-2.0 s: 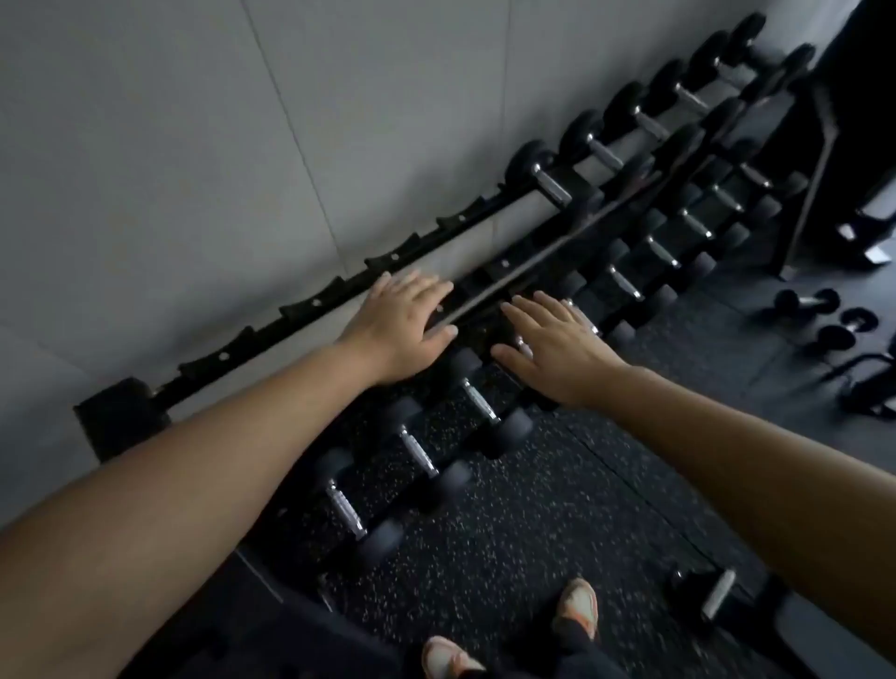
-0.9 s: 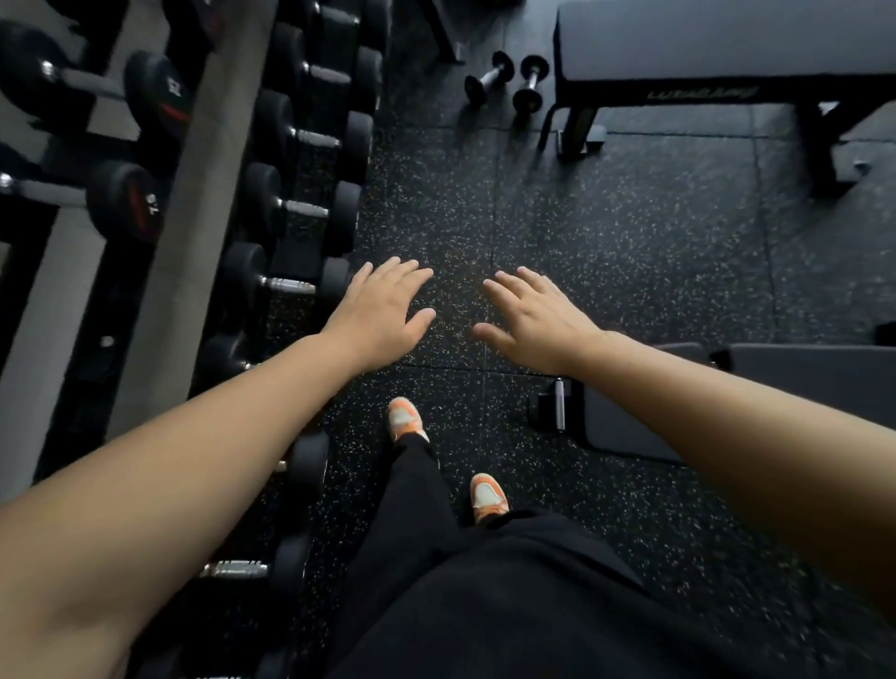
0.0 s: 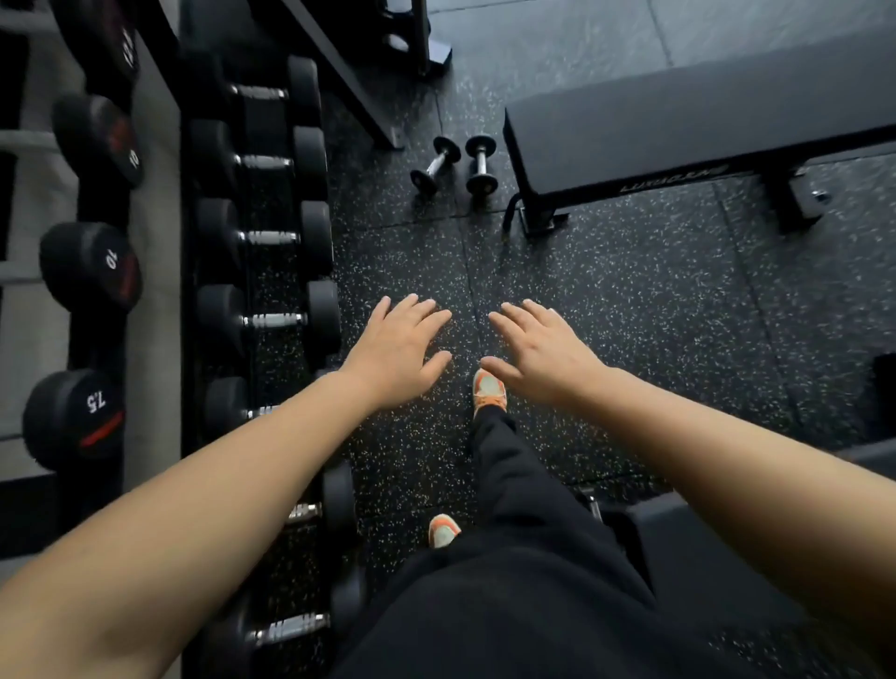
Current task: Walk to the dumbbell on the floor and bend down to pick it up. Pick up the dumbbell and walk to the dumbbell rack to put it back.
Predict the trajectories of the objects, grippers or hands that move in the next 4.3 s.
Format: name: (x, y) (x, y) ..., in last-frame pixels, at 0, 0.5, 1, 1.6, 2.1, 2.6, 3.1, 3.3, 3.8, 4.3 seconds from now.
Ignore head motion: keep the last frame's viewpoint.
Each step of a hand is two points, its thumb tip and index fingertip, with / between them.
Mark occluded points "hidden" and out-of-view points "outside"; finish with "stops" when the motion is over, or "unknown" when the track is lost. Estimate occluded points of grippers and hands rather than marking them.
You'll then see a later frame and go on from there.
small black dumbbell with thin heads: (435, 165) (435, 165) (435, 165) (435, 165) (438, 162) (439, 177) (429, 157) (424, 139) (401, 59) outside
small black dumbbell with thin heads: (482, 165) (482, 165) (482, 165) (482, 165) (481, 164) (486, 182) (477, 163) (472, 142) (461, 53) outside
left hand: (447, 351)/(444, 309) (436, 186)/(434, 163) (398, 90)/(401, 79) (440, 89)/(441, 85) (442, 144)/(432, 150) (449, 156)/(442, 170) (438, 132)/(434, 149) (429, 110)/(429, 128) (402, 15)/(407, 40) outside
right hand: (483, 358)/(494, 312) (461, 194)/(467, 170) (424, 98)/(435, 88) (453, 87)/(456, 86) (470, 149)/(484, 156) (475, 160)/(482, 170) (467, 139)/(470, 150) (462, 114)/(466, 128) (446, 12)/(451, 28) outside

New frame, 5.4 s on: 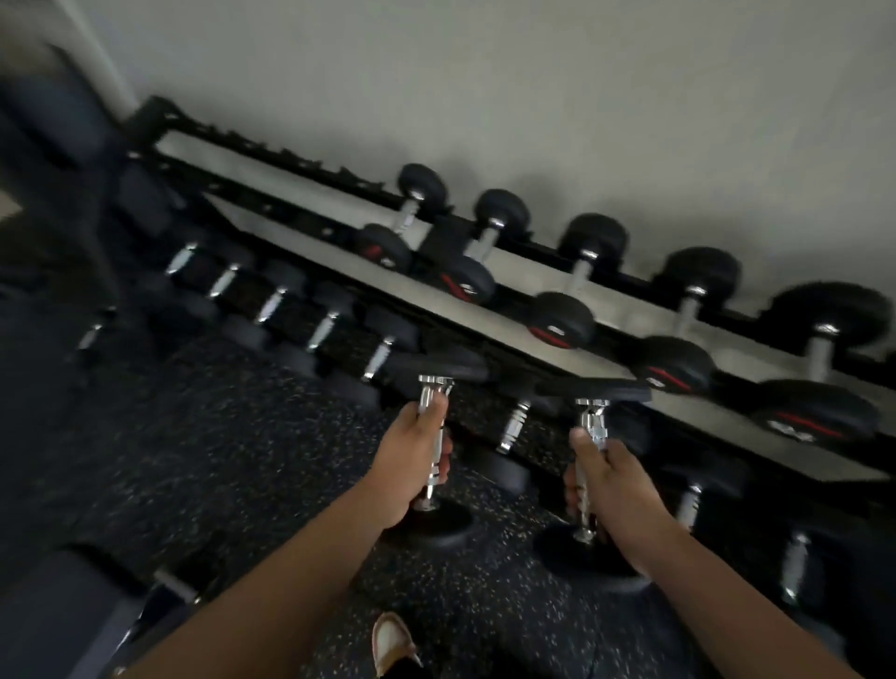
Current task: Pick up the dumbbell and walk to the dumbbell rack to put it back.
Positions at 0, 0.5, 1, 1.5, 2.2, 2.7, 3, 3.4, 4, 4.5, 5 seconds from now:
small black dumbbell with thin heads: (431, 448) (54, 405) outside outside (64, 136) (125, 117) (157, 124) (169, 129) (168, 128) (163, 126) (136, 107)
small black dumbbell with thin heads: (589, 476) (233, 340) (125, 226) (86, 164) (129, 125) (159, 118) (171, 123) (190, 134) (213, 142) (203, 132) (175, 117)
left hand: (444, 396)/(446, 422) (70, 357)/(100, 382) outside/(23, 275) outside/(14, 198) (85, 128)/(88, 140) (144, 108)/(146, 123) (174, 117)/(175, 129) (186, 122)/(186, 133) (185, 121)/(186, 131) (171, 114)/(180, 131) (64, 105)/(76, 115)
right hand: (572, 429)/(573, 459) (247, 309)/(260, 338) (140, 219)/(153, 244) (103, 162)/(117, 186) (146, 121)/(151, 146) (178, 117)/(174, 133) (186, 123)/(183, 134) (203, 133)/(202, 143) (222, 141)/(226, 152) (215, 130)/(220, 143) (143, 111)/(166, 121)

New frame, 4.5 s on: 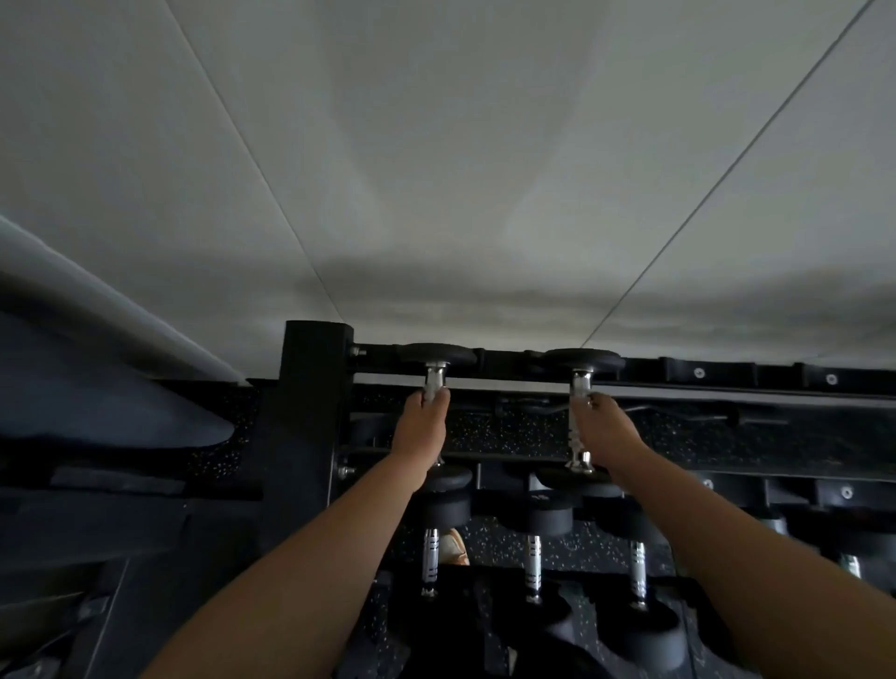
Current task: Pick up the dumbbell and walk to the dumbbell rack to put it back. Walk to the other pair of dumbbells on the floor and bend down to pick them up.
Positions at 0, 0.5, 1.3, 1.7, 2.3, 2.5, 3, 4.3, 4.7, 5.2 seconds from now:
black dumbbell with thicker heads: outside outside outside outside outside outside (249, 675) outside outside outside
black dumbbell with thicker heads: (257, 616) (257, 616) (257, 616) (257, 616) (257, 616) (257, 616) (257, 616) (266, 624) (233, 673) outside
left hand: (442, 387)/(432, 394) (343, 560)/(330, 537) outside outside outside outside (245, 661)/(236, 656) outside outside outside
right hand: (573, 393)/(570, 406) (507, 462)/(512, 437) outside outside outside/(219, 642) (240, 656)/(243, 622) (253, 628)/(253, 598) (243, 632)/(259, 622) (198, 676)/(225, 664) outside

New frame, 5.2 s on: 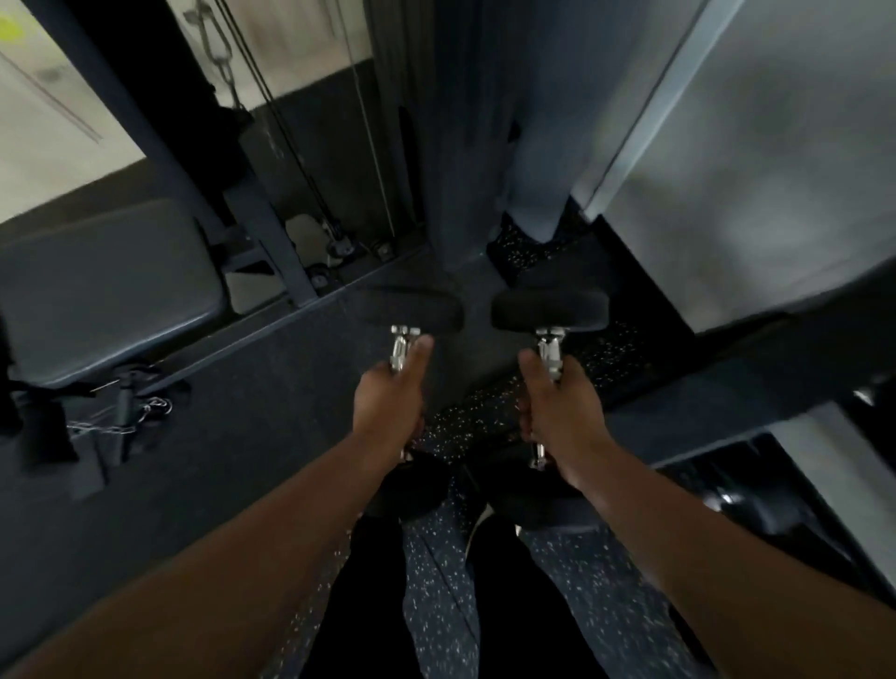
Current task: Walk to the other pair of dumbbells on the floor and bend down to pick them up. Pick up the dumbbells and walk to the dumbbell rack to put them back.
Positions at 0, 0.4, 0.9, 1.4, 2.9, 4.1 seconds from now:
black dumbbell with thicker heads: (402, 399) (499, 470) outside outside outside outside
black dumbbell with thicker heads: (546, 402) (761, 628) outside outside outside outside
left hand: (427, 334)/(422, 389) (573, 398)/(526, 442) outside outside outside outside
right hand: (524, 350)/(528, 371) (762, 530)/(736, 560) outside outside outside outside

